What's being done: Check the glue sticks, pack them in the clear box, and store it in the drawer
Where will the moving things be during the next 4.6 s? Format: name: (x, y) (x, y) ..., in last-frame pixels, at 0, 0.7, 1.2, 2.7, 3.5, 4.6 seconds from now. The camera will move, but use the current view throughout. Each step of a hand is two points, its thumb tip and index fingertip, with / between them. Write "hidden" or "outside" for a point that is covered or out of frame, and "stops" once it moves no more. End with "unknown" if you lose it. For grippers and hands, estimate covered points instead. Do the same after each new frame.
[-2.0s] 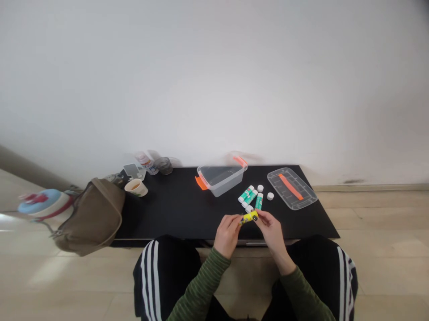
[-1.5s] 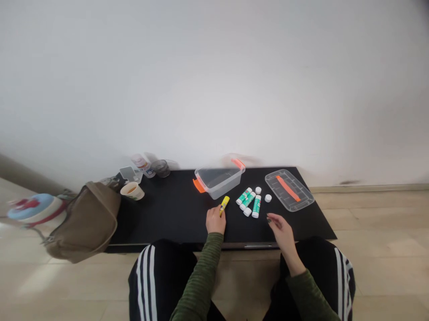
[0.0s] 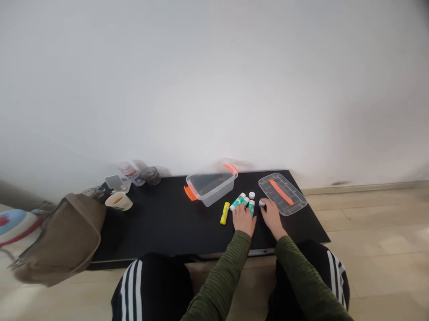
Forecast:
green and white glue stick: (251, 209) (249, 215) (247, 225) (243, 236) (238, 235) (216, 212)
white glue stick cap: (262, 202) (266, 206) (260, 214) (251, 231) (246, 230) (219, 204)
left hand: (254, 217)/(250, 211) (249, 218)/(248, 213) (244, 229)/(244, 221) (236, 242)/(240, 232) (229, 240)/(233, 230) (217, 218)/(217, 211)
right hand: (263, 207)/(259, 200) (270, 208)/(269, 203) (263, 217)/(262, 210) (252, 234)/(252, 227) (249, 234)/(248, 227) (260, 218)/(258, 212)

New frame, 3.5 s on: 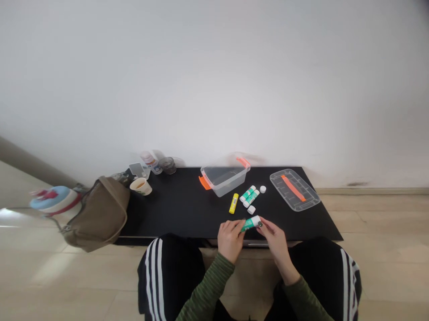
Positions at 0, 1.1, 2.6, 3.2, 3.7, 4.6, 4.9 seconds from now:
green and white glue stick: (250, 224) (228, 202) stops
green and white glue stick: (251, 198) (251, 198) (254, 195) (258, 197) (256, 208) (242, 219) (215, 205)
white glue stick cap: (257, 220) (231, 194) stops
white glue stick cap: (263, 189) (263, 189) (271, 206) (276, 198) (265, 206) (249, 216) (220, 198)
left hand: (241, 228)/(244, 220) (229, 207)/(229, 201) (255, 199)/(253, 196) (256, 200)/(255, 196) (253, 211)/(253, 207) (240, 220)/(241, 217) (216, 208)/(215, 204)
right hand: (261, 224)/(259, 218) (271, 211)/(269, 206) (271, 209)/(269, 201) (276, 202)/(277, 194) (265, 209)/(265, 198) (251, 219)/(250, 209) (253, 216)/(252, 208)

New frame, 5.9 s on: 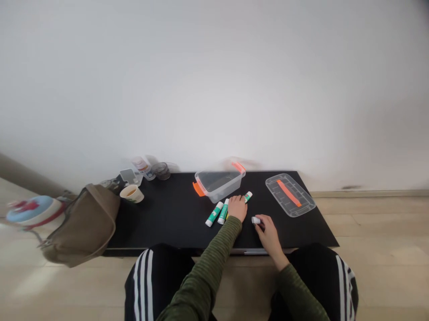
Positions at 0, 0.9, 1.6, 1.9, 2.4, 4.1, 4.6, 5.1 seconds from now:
green and white glue stick: (245, 199) (253, 224) (249, 232) (249, 234) (248, 238) (208, 186) (205, 190) (195, 192)
white glue stick cap: (255, 220) (267, 221) (261, 230) (260, 231) (258, 235) (205, 180) (204, 186) (195, 188)
left hand: (246, 204)/(245, 198) (248, 230)/(253, 217) (241, 241)/(252, 225) (240, 243)/(251, 227) (241, 245)/(250, 229) (204, 187)/(198, 187) stops
right hand: (258, 225)/(255, 218) (267, 223)/(266, 214) (261, 233)/(259, 222) (260, 235)/(259, 223) (258, 238)/(257, 227) (210, 189)/(212, 188) (211, 190)/(209, 189) (209, 218)/(209, 216)

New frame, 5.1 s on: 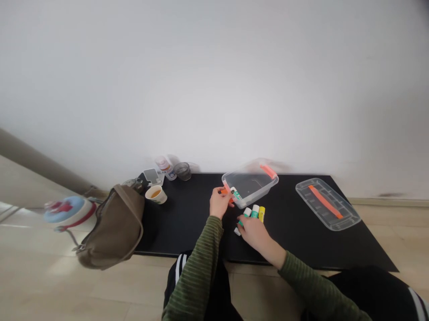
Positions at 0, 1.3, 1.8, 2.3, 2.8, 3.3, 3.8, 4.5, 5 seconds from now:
green and white glue stick: (254, 214) (254, 214) (254, 214) (254, 214) (254, 219) (249, 222) (245, 236) (242, 189) (242, 194)
green and white glue stick: (242, 222) (239, 184) (236, 195) stops
white glue stick cap: (255, 209) (255, 209) (255, 209) (255, 209) (256, 208) (250, 211) (240, 226) (239, 184) (238, 188)
white glue stick cap: (247, 211) (234, 176) (233, 189) stops
right hand: (240, 225)/(239, 222) (243, 192)/(237, 189) (241, 202)/(237, 194) (237, 193)/(236, 190) (253, 219)/(253, 216) (248, 227)/(251, 216) (249, 245)/(246, 235) (246, 194)/(245, 190) (245, 200)/(244, 195)

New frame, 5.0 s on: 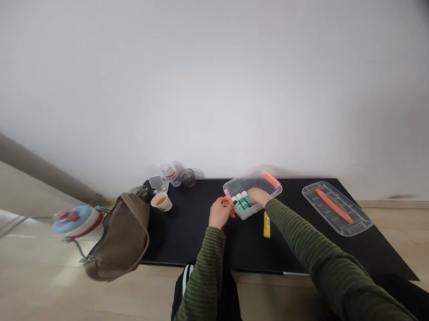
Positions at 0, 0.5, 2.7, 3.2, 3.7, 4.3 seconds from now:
yellow glue stick: (267, 225) (267, 225) (275, 218) (300, 225) stops
green and white glue stick: (248, 200) (286, 226) stops
white glue stick cap: (244, 193) (283, 217) stops
clear box with orange latches: (252, 194) (253, 194) (272, 213) (286, 220) stops
clear lid with orange handle: (336, 208) (336, 208) (336, 208) (336, 208) (344, 213) (300, 205)
left hand: (235, 202)/(230, 203) (236, 202)/(231, 202) (250, 213)/(247, 212) (259, 222)/(255, 218) (257, 221)/(254, 215) (246, 215)/(248, 209)
right hand: (251, 206)/(249, 201) (262, 197)/(259, 195) (280, 213)/(276, 213) (369, 237)/(353, 219) (367, 242)/(357, 234) (345, 203)/(341, 199)

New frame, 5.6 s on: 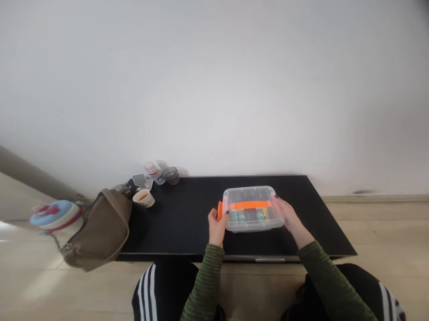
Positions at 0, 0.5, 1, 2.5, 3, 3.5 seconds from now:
clear box with orange latches: (252, 213) (252, 212) (252, 212) (253, 213) (253, 215) (253, 226)
clear lid with orange handle: (251, 205) (251, 205) (251, 205) (252, 205) (252, 206) (252, 216)
drawer with metal handle: (269, 259) (269, 259) (269, 259) (273, 268) (281, 306) outside
left hand: (226, 212)/(220, 207) (229, 210)/(224, 203) (229, 211)/(223, 203) (235, 209)/(230, 208) (234, 214)/(230, 212) (232, 224)/(228, 221)
right hand: (276, 198)/(272, 199) (274, 196)/(272, 196) (270, 198)/(271, 192) (273, 269)/(281, 270) (280, 299)/(286, 302) outside

